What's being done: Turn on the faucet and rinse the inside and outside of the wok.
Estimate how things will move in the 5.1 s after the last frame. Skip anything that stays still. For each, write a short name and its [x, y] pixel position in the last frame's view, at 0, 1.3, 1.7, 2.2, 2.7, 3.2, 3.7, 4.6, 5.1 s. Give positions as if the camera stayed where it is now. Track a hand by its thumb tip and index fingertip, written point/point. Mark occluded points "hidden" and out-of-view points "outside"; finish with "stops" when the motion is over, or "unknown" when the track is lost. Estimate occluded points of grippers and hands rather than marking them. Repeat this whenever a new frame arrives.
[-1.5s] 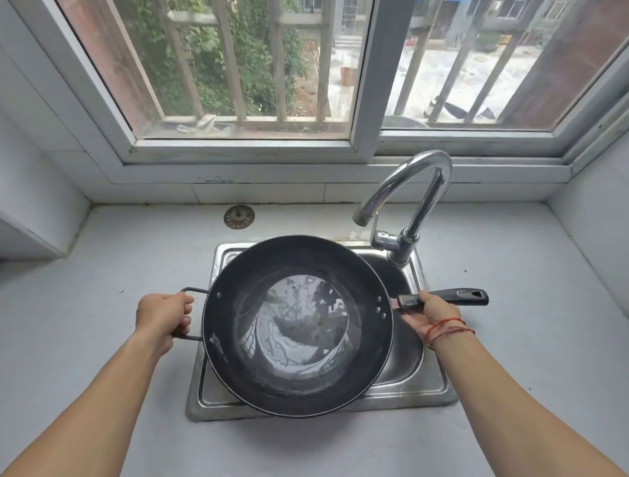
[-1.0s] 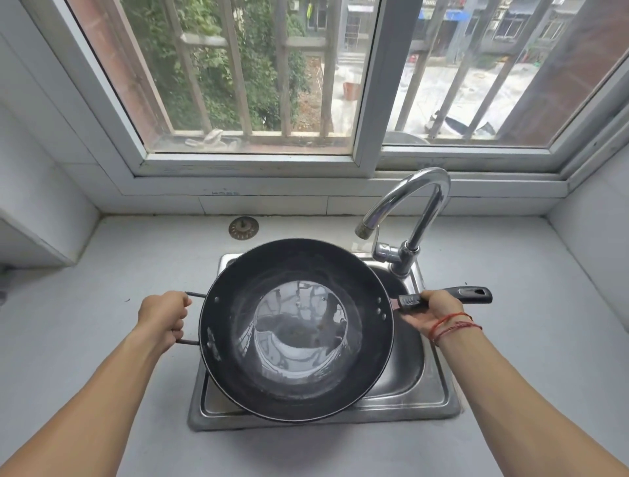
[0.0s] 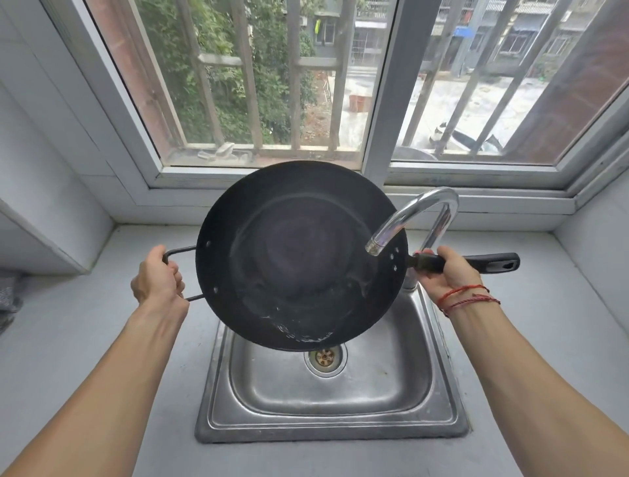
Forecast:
black wok with long handle: [301, 256] [291, 231] [288, 230] [285, 229] [282, 243] [283, 251] [284, 274] [297, 333] [325, 348]
left hand: [168, 254]/[164, 268] [154, 254]/[142, 264] [152, 255]/[139, 265] [148, 256]/[136, 266] [151, 266]/[140, 274] [150, 273]/[140, 282] [145, 274]/[152, 280] [155, 303]/[167, 302] [180, 317]/[194, 316]
right hand: [431, 248]/[429, 251] [423, 236]/[423, 229] [420, 236]/[425, 231] [417, 235]/[420, 228] [409, 248]/[414, 239] [409, 256]/[412, 250] [410, 265]/[412, 262] [418, 291]/[420, 291] [447, 307]/[454, 308]

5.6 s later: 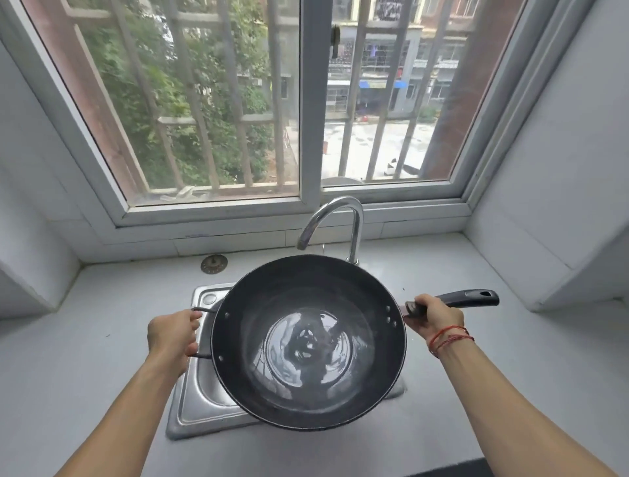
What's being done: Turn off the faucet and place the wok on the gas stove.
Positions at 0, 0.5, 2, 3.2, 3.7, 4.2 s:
black wok with long handle: [309, 342] [351, 383] hidden hidden hidden hidden
left hand: [194, 319]/[202, 316] [253, 311]/[259, 313] unknown
right hand: [412, 304]/[420, 302] [498, 396]/[514, 401] unknown

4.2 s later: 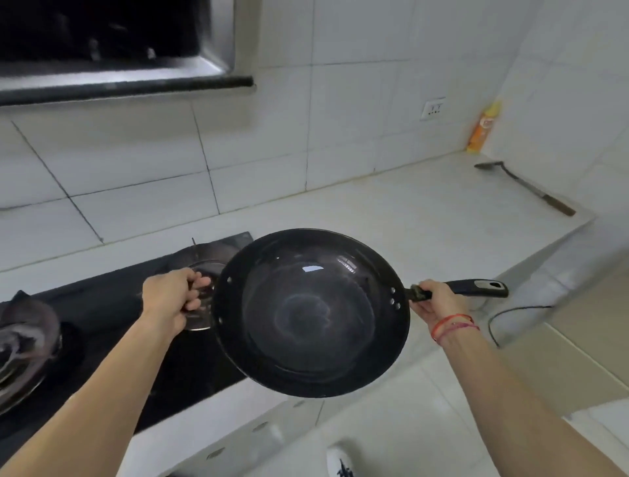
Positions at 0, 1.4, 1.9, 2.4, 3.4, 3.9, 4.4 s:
black wok with long handle: [311, 313] [208, 266] [201, 263] [200, 265] [190, 266] [198, 263] [195, 263]
left hand: [193, 281]/[199, 279] [65, 305]/[59, 299] [63, 300]/[66, 288] [63, 304]/[64, 291] [49, 294]/[57, 317] [58, 290]/[70, 306] [51, 293]/[62, 312]
right hand: [417, 288]/[419, 288] [282, 212]/[288, 213] [277, 214]/[282, 214] [275, 212]/[279, 215] [276, 220]/[278, 224] stops

